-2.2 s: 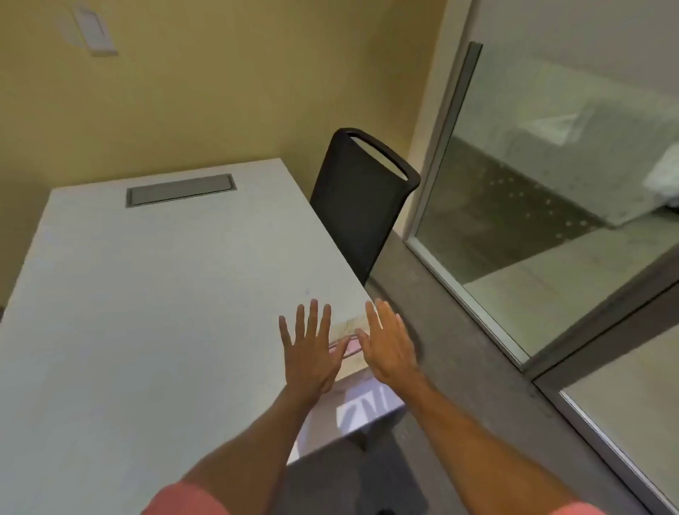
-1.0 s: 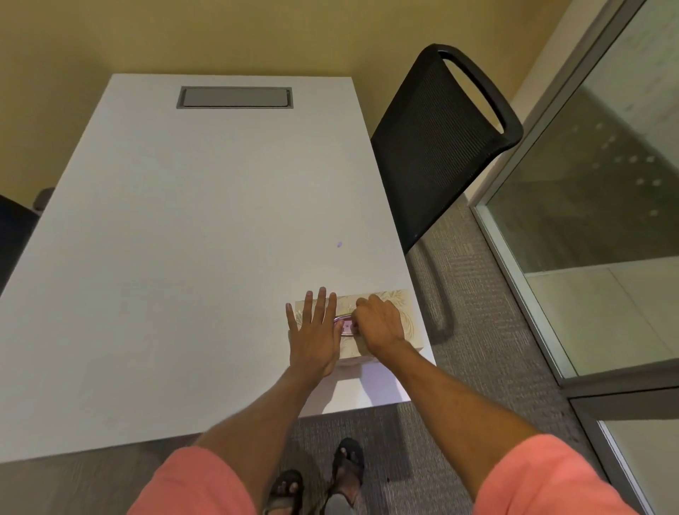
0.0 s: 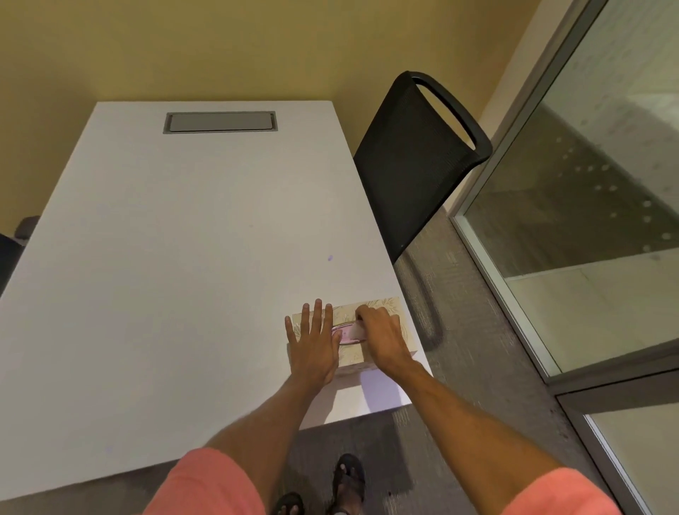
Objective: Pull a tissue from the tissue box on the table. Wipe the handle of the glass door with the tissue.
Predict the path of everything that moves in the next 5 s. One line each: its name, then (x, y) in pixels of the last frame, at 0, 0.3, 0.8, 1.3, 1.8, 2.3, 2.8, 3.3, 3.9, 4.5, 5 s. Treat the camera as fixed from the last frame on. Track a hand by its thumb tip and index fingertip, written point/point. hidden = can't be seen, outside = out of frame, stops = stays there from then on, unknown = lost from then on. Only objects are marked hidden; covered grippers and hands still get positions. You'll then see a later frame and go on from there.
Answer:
white paper tissue: (358, 331) (358, 319) (395, 315) (543, 381) outside outside outside outside outside outside outside
left hand: (335, 332)/(324, 313) (335, 330)/(326, 312) (389, 312)/(388, 308) (539, 363)/(556, 373) outside outside outside outside outside outside outside
right hand: (360, 324)/(356, 329) (373, 298)/(369, 299) (418, 322)/(414, 324) (563, 399)/(572, 384) outside outside outside outside outside outside outside

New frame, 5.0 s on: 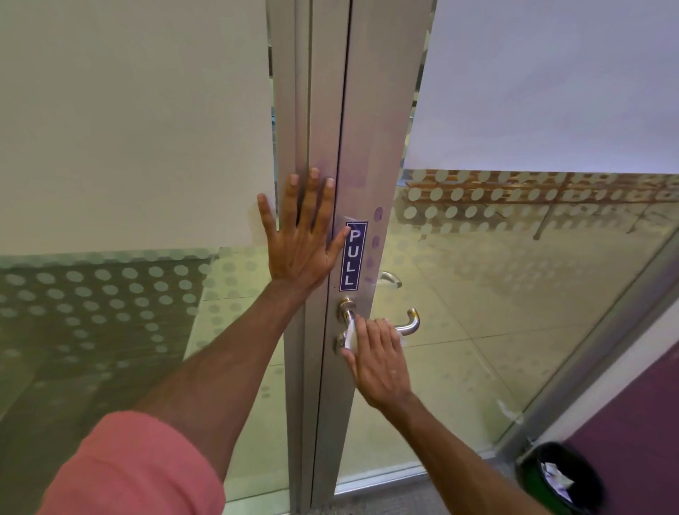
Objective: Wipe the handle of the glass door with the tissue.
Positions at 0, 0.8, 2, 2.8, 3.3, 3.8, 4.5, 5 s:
white paper tissue: (352, 334) (388, 331) (402, 333) (389, 329) (385, 331) (382, 324) (379, 315) (351, 308)
right hand: (345, 345)/(359, 322) (390, 325)/(393, 333) (356, 323)/(364, 335) (363, 332)/(370, 334) (384, 333)/(384, 328) (349, 359)/(352, 316) (378, 326)/(373, 302) (340, 317)/(342, 301)

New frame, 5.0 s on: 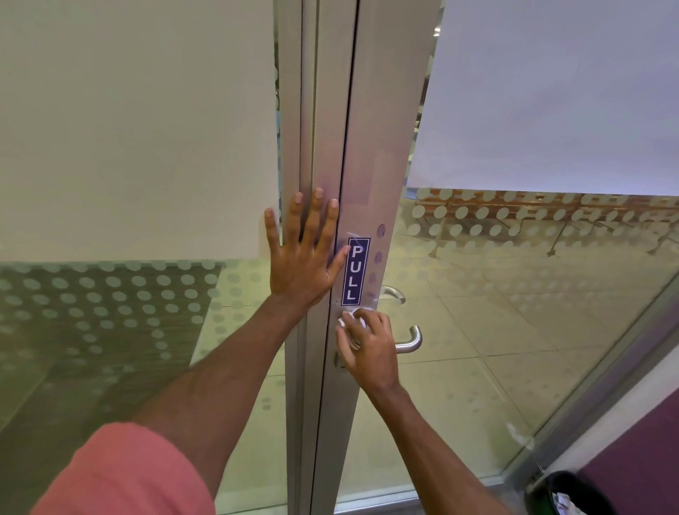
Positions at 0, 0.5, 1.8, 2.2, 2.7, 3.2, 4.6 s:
white paper tissue: (352, 323) (348, 316) (348, 329) (365, 345) (393, 346) (426, 352) (395, 348)
right hand: (341, 332)/(344, 315) (346, 323)/(342, 315) (343, 337)/(338, 334) (366, 357)/(368, 354) (395, 343)/(395, 349) (442, 347)/(430, 340) (398, 348)/(402, 336)

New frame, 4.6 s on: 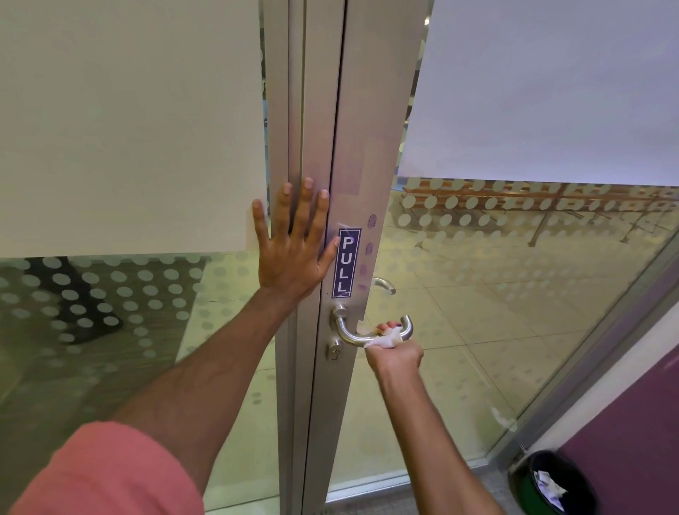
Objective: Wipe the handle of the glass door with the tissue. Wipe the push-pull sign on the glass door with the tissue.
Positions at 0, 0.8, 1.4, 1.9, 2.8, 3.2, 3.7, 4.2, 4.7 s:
white paper tissue: (386, 339) (407, 346) (349, 319) (365, 325) (409, 380) (353, 434) (350, 452) (341, 424) (384, 270)
left hand: (339, 235)/(318, 190) (339, 235)/(318, 189) (339, 235)/(318, 189) (339, 236)/(319, 190) (363, 353)/(358, 355) (357, 448)/(358, 446) (333, 437)/(338, 438) (322, 400)/(330, 399) (332, 221)/(310, 172)
right hand: (389, 338)/(393, 326) (418, 339)/(412, 330) (322, 341)/(328, 328) (380, 338)/(365, 326) (419, 392)/(416, 375) (370, 442)/(358, 424) (347, 450)/(342, 439) (335, 417)/(330, 406) (383, 269)/(386, 251)

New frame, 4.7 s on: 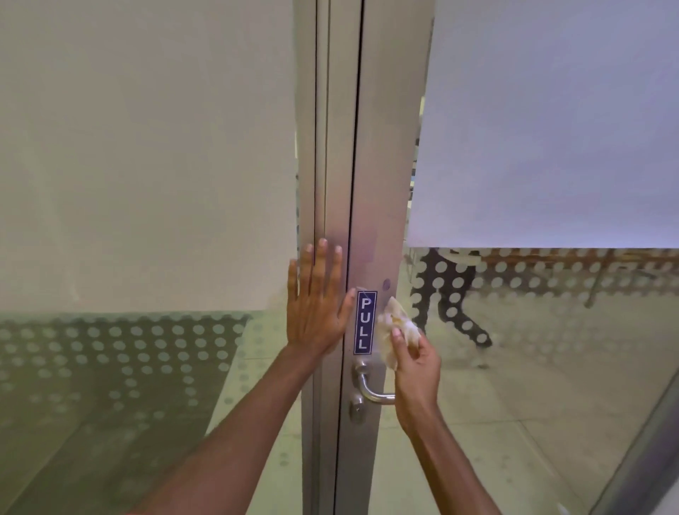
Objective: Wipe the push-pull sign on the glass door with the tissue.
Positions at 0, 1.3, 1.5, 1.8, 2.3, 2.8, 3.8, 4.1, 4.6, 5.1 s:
white paper tissue: (396, 329) (367, 310) (372, 289) (378, 286) (368, 315) (368, 305) (378, 323) (376, 343) (379, 345) (375, 341)
left hand: (350, 286)/(331, 247) (347, 271)/(329, 235) stops
right hand: (395, 329)/(398, 312) (379, 336)/(366, 297) (371, 315)/(367, 278) (371, 314)/(368, 277) (377, 338)/(359, 309) (379, 333)/(360, 304) (405, 340)/(370, 322) (399, 353)/(370, 338) stops

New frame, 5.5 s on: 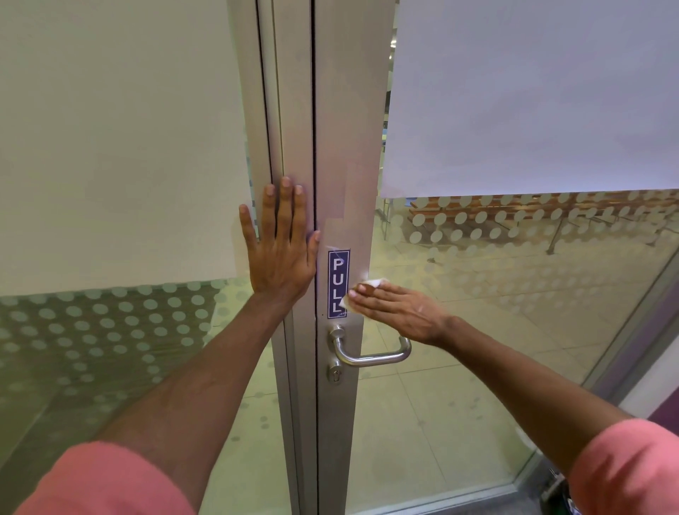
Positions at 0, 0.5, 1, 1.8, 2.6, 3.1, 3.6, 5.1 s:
white paper tissue: (362, 294) (362, 300) (351, 249) (334, 311) (342, 256) (338, 309) (342, 243) (348, 234)
right hand: (385, 312)/(354, 296) (387, 324)/(352, 309) (380, 273)/(345, 246) (355, 326)/(321, 314) (356, 285)/(323, 266) (361, 330)/(320, 313) (347, 272)/(323, 243) (368, 265)/(332, 239)

